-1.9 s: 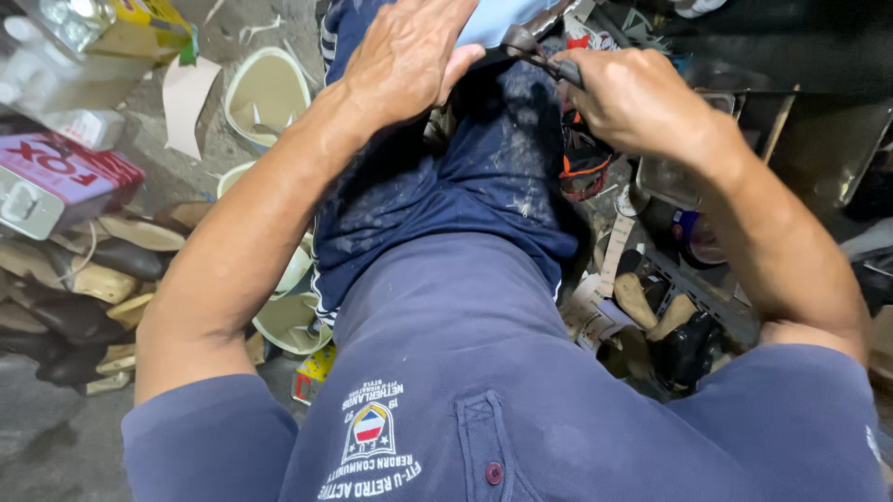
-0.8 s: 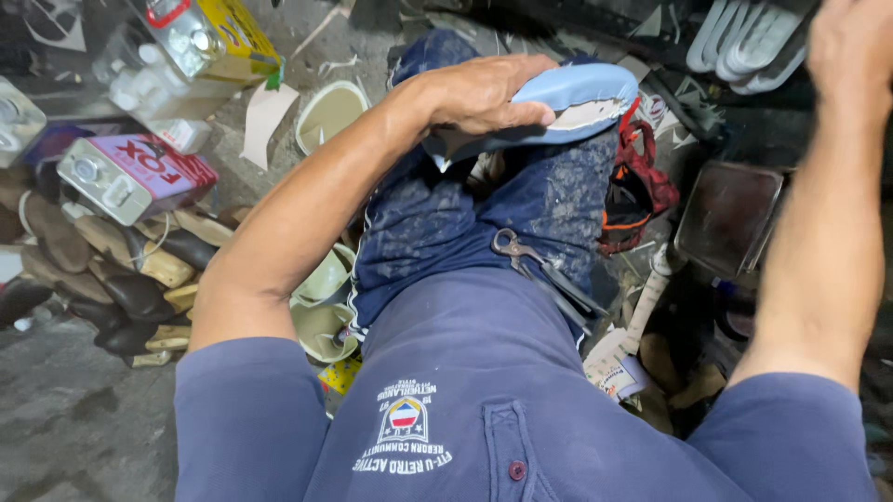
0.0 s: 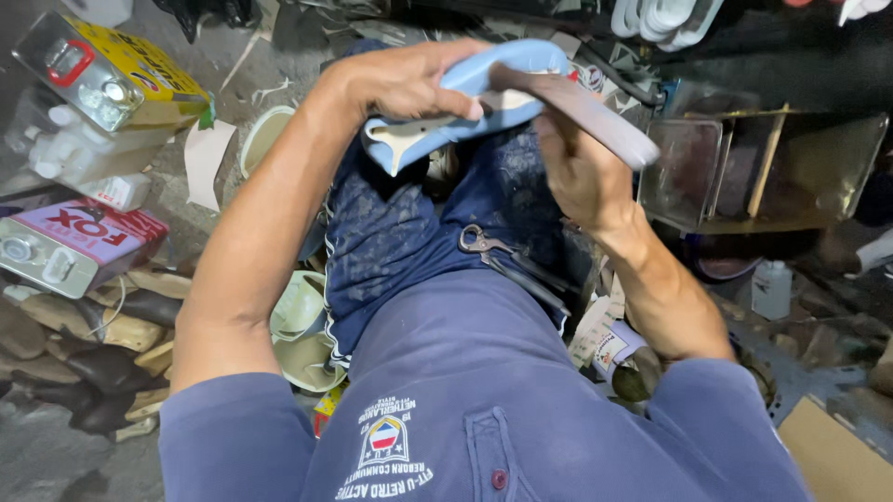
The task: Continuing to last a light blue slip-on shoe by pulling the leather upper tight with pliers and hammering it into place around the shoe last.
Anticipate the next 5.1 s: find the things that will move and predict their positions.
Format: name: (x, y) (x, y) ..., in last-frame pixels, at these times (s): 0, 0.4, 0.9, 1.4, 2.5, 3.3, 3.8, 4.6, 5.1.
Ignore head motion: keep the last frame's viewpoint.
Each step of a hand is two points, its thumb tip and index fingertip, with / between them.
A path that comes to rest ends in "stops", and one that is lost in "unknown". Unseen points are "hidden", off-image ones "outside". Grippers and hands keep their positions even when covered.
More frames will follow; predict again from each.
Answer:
light blue slip-on shoe on a wooden last: (467, 100) (463, 93) (452, 99) (455, 106) (450, 109) (455, 115) (465, 124) stops
cobbler's hammer with wooden handle: (569, 109) (539, 118) (577, 88) (516, 144) (550, 114) (631, 133) (557, 74) (553, 163) (590, 153)
left hand: (475, 109)/(501, 56) (475, 115)/(502, 59) (468, 95)/(488, 48) (461, 57)/(491, 50) (457, 57)/(488, 43) (443, 167)/(417, 97) (460, 170)/(433, 104) (455, 165)/(431, 102) (451, 163)/(428, 100)
right hand: (542, 101)/(510, 63) (519, 119)/(496, 77) (558, 108)/(556, 107) (489, 152)/(488, 120) (521, 119)/(518, 109) (605, 148)/(606, 141) (543, 86)/(552, 100) (533, 172)/(539, 158) (559, 161)/(555, 162)

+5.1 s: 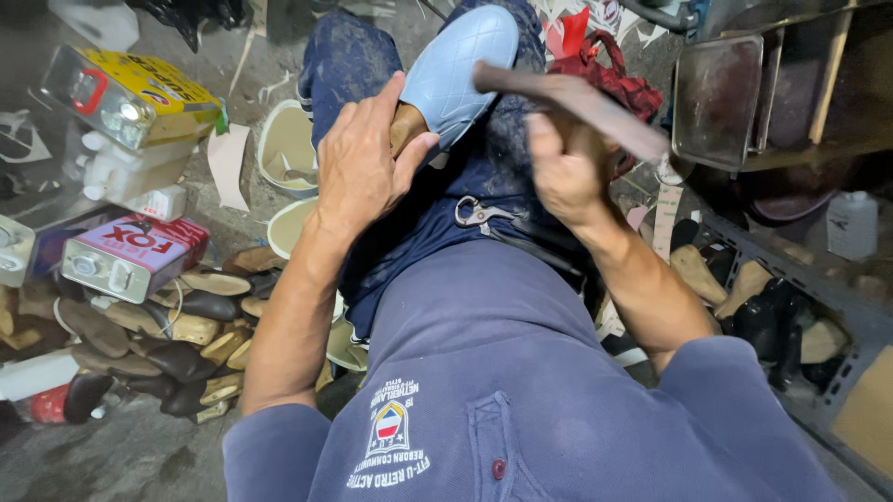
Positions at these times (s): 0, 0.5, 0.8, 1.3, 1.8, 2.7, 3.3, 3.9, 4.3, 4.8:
cobbler's hammer with wooden handle: (572, 103) (568, 76) (531, 71) (541, 93) (608, 116) (561, 72) (515, 40) (577, 116) (571, 117) (538, 111)
right hand: (537, 118)/(537, 120) (525, 84)/(533, 48) (514, 70)/(493, 38) (511, 111)/(522, 102) (567, 124)/(564, 112) (526, 76)/(535, 44) (495, 71)/(517, 87) (551, 123)/(536, 97) (543, 125)/(547, 101) (526, 116)/(511, 94)

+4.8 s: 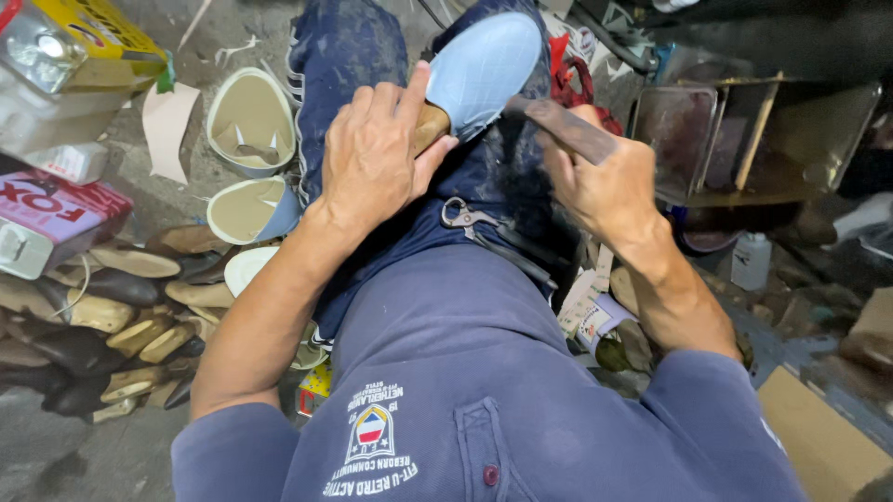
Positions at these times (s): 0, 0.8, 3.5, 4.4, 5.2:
light blue slip-on shoe on a wooden last: (460, 92) (462, 92) (360, 87) (403, 151) (430, 179)
cobbler's hammer with wooden handle: (564, 125) (576, 147) hidden hidden hidden
left hand: (452, 140)/(424, 66) (454, 144)/(424, 67) (279, 65)/outside (340, 128)/(385, 91) (397, 149)/(458, 153)
right hand: (550, 128)/(539, 104) (546, 155)/(555, 138) outside (447, 255)/(461, 166) (475, 259)/(518, 156)

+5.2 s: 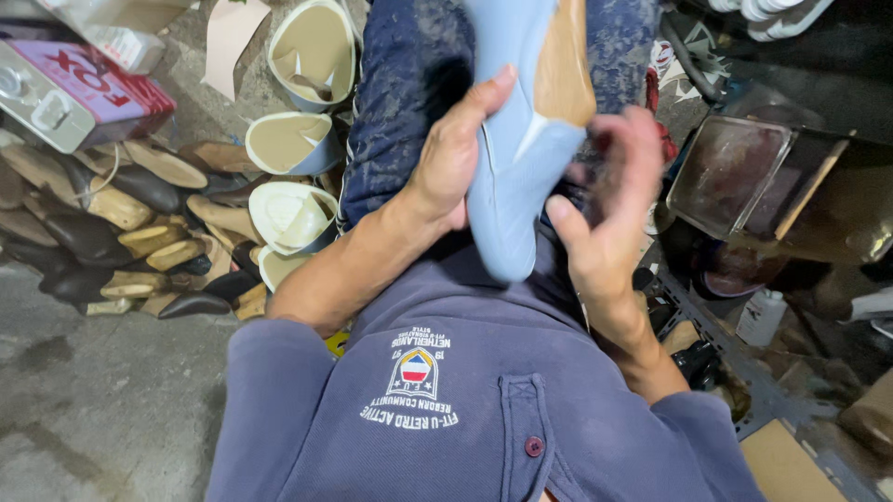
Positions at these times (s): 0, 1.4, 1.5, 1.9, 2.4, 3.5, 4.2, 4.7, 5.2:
light blue slip-on shoe on a wooden last: (525, 119) (522, 209) (520, 207) (483, 103) (469, 58) (532, 172) (524, 182) (514, 129) (496, 72)
metal pincer pliers with dark handles: (591, 233) (591, 233) (591, 233) (591, 233) (597, 249) (572, 250) (572, 250) (572, 250) (557, 223)
left hand: (506, 74)/(558, 100) (527, 202)/(507, 159) (523, 198)/(507, 161) (418, 39)/(525, 58) outside (510, 138)/(525, 109) (508, 153)/(507, 115) (456, 60)/(528, 61) outside
right hand: (555, 206)/(622, 115) (508, 310)/(516, 312) (506, 309)/(516, 308) (593, 205)/(607, 203) (610, 226)/(583, 222) (525, 276)/(533, 278) (517, 283)/(522, 287) (661, 201)/(669, 208) (567, 231)/(577, 221)

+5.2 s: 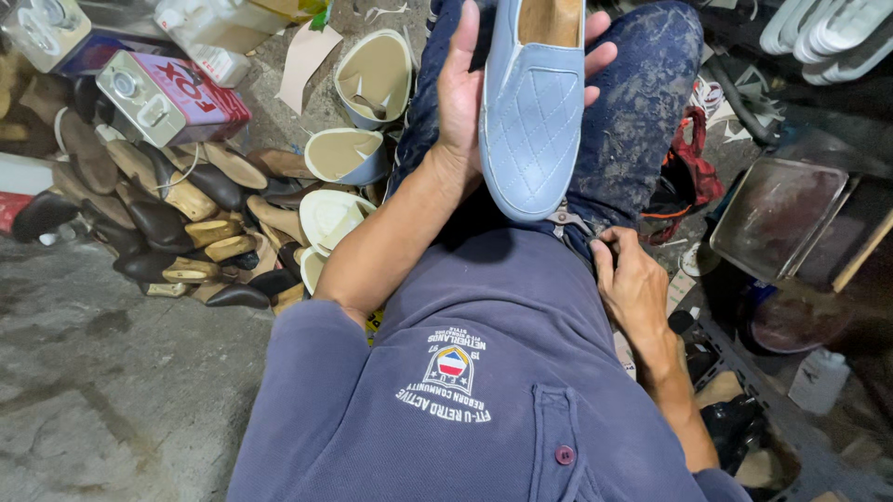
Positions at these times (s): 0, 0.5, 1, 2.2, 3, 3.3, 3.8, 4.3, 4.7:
light blue slip-on shoe on a wooden last: (534, 81) (532, 78) (582, 115) (598, 102) (583, 92) (580, 93) (598, 88) (622, 111) (614, 99)
metal pincer pliers with dark handles: (586, 234) (653, 222) (672, 174) (680, 121) (664, 146) (648, 132) (679, 108) (693, 148) (680, 129)
left hand: (466, 8)/(580, 6) (465, 13)/(578, 9) (579, 149)/(567, 62) (598, 127)/(619, 55) (587, 103)/(587, 23) (590, 75)/(587, 24) (598, 120)/(616, 37) (607, 150)/(641, 68) (598, 126)/(619, 60)
right hand: (597, 246)/(608, 238) (624, 233)/(627, 225) (648, 196)/(627, 198) (684, 160)/(646, 172) (656, 193)/(652, 186) (645, 173)/(621, 173) (685, 149)/(655, 170) (684, 201)/(699, 222) (730, 155)/(696, 131)

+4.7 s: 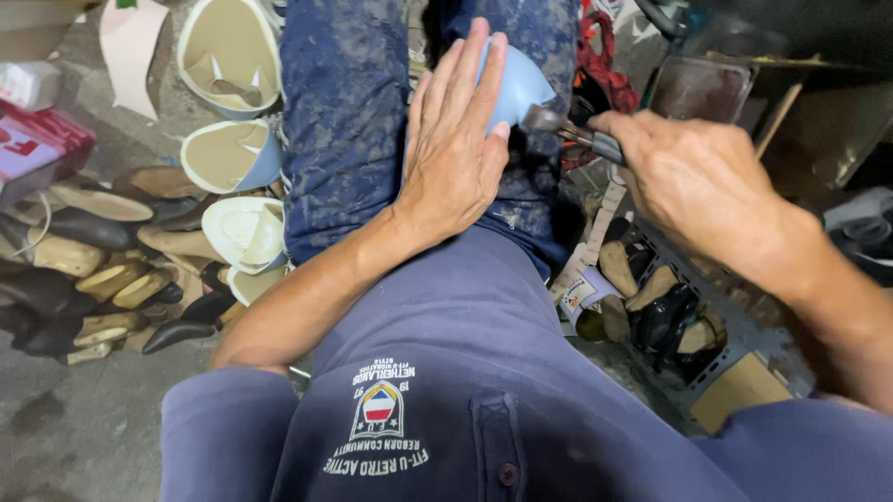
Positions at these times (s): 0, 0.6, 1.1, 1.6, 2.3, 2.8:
light blue slip-on shoe on a wooden last: (505, 95) (488, 72) (481, 79) (508, 99) (504, 99) (510, 106)
metal pincer pliers with dark handles: (580, 135) (565, 113) (533, 210) (568, 153) (557, 157) (556, 173)
left hand: (495, 126)/(499, 49) (480, 97)/(482, 17) (477, 87)/(465, 13) (490, 150)/(499, 38) (483, 143)/(498, 49) (516, 129)/(511, 37)
right hand: (638, 138)/(601, 110) (589, 155)/(601, 162) (526, 257)/(502, 221) (576, 186)/(538, 171) (553, 190)/(558, 190) (568, 204)/(560, 178)

